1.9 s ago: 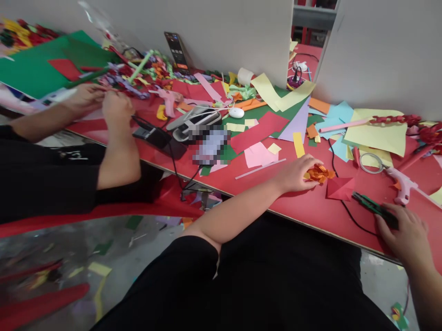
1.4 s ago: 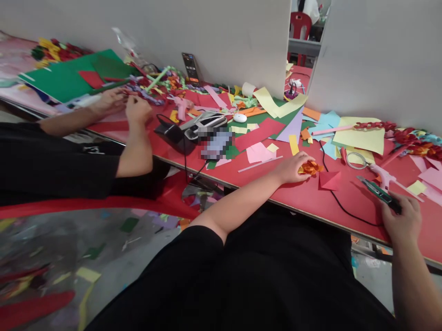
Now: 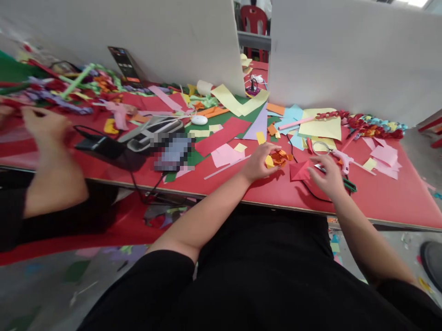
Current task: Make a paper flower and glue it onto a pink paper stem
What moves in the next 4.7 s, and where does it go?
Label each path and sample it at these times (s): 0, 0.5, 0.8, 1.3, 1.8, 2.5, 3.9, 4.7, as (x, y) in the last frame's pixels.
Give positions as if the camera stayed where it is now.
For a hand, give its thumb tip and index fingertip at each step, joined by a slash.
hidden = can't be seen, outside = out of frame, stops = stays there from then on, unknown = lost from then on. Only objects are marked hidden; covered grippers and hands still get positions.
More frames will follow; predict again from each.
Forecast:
orange paper flower: (279, 157) (283, 173) (275, 179) stops
folded red paper square: (300, 171) (300, 171) (300, 171) (302, 172) (292, 152) stops
left hand: (279, 166)/(280, 150) (268, 156)/(269, 148) (246, 149)/(246, 145) (277, 183)/(282, 173) (285, 156)/(285, 142) (287, 149)/(284, 148) (287, 148)/(286, 142) (286, 144)/(286, 144)
right hand: (307, 168)/(308, 161) (285, 170)/(282, 166) (278, 175)/(275, 174) (303, 159)/(301, 153) (303, 151)/(300, 144) (300, 144)/(301, 145) (298, 149)/(297, 149) (298, 149)/(300, 149)

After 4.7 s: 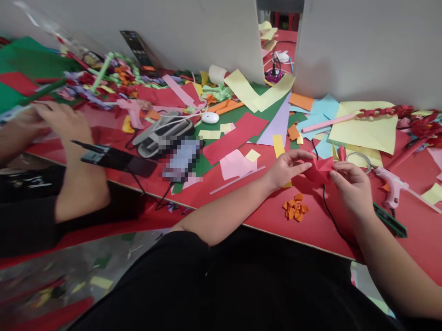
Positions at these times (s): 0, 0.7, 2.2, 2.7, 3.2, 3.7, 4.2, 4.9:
left hand: (313, 165)/(312, 160) (315, 175)/(307, 170) (317, 184)/(309, 176) (316, 183)/(307, 176) (316, 182)/(310, 175) (318, 180)/(317, 163) (321, 186)/(319, 169) (319, 179)/(310, 170)
right hand: (329, 172)/(333, 170) (325, 173)/(332, 175) (326, 174)/(334, 172) (324, 174)/(334, 170) (324, 175)/(337, 169) (326, 174)/(339, 169) (325, 174)/(337, 179) (327, 176)/(325, 176)

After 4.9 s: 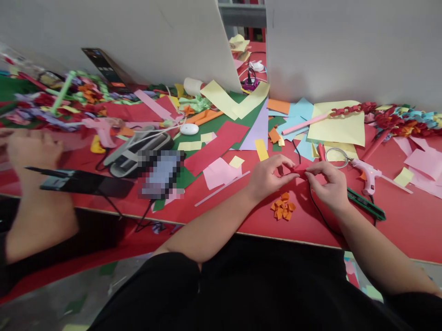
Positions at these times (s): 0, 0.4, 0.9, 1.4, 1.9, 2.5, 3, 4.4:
right hand: (307, 172)/(306, 173) (309, 171)/(304, 172) (304, 173)/(298, 169) (297, 181)/(300, 180) (299, 177)/(299, 177) (308, 172)/(306, 173) (300, 178)/(300, 177) (300, 177)/(295, 177)

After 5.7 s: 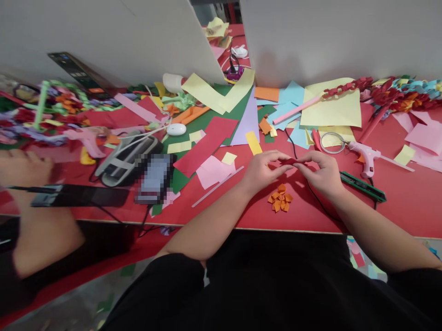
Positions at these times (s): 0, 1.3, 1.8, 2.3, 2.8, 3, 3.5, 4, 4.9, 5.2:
left hand: (293, 166)/(292, 161) (288, 159)/(285, 162) (288, 159)/(288, 159) (292, 161)/(288, 163) (294, 164)/(292, 166) (296, 166)/(292, 166) (295, 167)/(291, 166) (295, 167)/(292, 166) (299, 173)/(294, 168) (299, 172)/(294, 168)
right hand: (295, 163)/(294, 165) (297, 169)/(290, 166) (300, 171)/(288, 166) (298, 169)/(290, 170) (298, 167)/(296, 169) (296, 166)/(299, 167) (298, 170)/(295, 169) (297, 167)/(295, 168) (289, 166)/(302, 168) (289, 165)/(302, 167)

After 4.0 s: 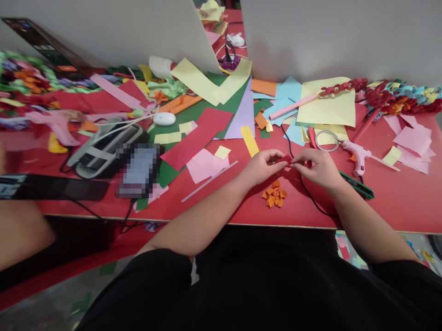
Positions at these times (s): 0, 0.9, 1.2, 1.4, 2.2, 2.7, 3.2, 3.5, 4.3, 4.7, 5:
folded red paper square: (287, 161) (286, 163) (286, 162) (286, 162) (287, 162) (288, 163) (286, 163) (289, 160) (289, 170) (285, 170) (286, 167)
left hand: (291, 164)/(287, 163) (294, 170)/(289, 165) (294, 168)/(289, 165) (294, 168)/(289, 165) (296, 169)/(290, 166) (295, 168)/(289, 168) (293, 168)/(285, 172) (289, 164)/(290, 162) (288, 184)/(290, 175) (292, 175)/(283, 175) (289, 168)/(283, 168)
right hand: (292, 164)/(291, 165) (285, 162)/(297, 165) (285, 162)/(298, 164) (285, 161)/(298, 163) (285, 163)/(291, 162) (285, 165)/(290, 162) (283, 165)/(286, 164) (288, 160)/(292, 159) (288, 167)/(293, 165) (283, 172)/(288, 168) (286, 164)/(290, 163)

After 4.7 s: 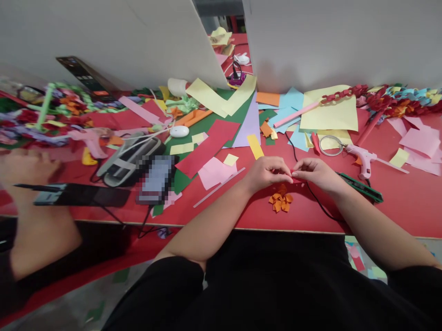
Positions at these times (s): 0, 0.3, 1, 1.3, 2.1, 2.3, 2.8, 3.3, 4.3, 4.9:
folded red paper square: (290, 174) (291, 171) (293, 167) (292, 166) (290, 168) (291, 167) stops
left hand: (297, 179)/(288, 179) (294, 172)/(288, 172) (293, 171)/(290, 171) (295, 170)/(289, 169) (293, 168)/(285, 169) (293, 168)/(286, 168) (294, 167)/(285, 162) (295, 167)/(288, 157) (299, 170)/(291, 173) (301, 172)/(290, 177)
right hand: (289, 176)/(293, 173) (291, 168)/(295, 168) (292, 168)/(295, 167) (290, 170)/(295, 167) (290, 168)/(294, 169) (290, 168)/(294, 168) (291, 165)/(294, 166) (290, 164)/(291, 166) stops

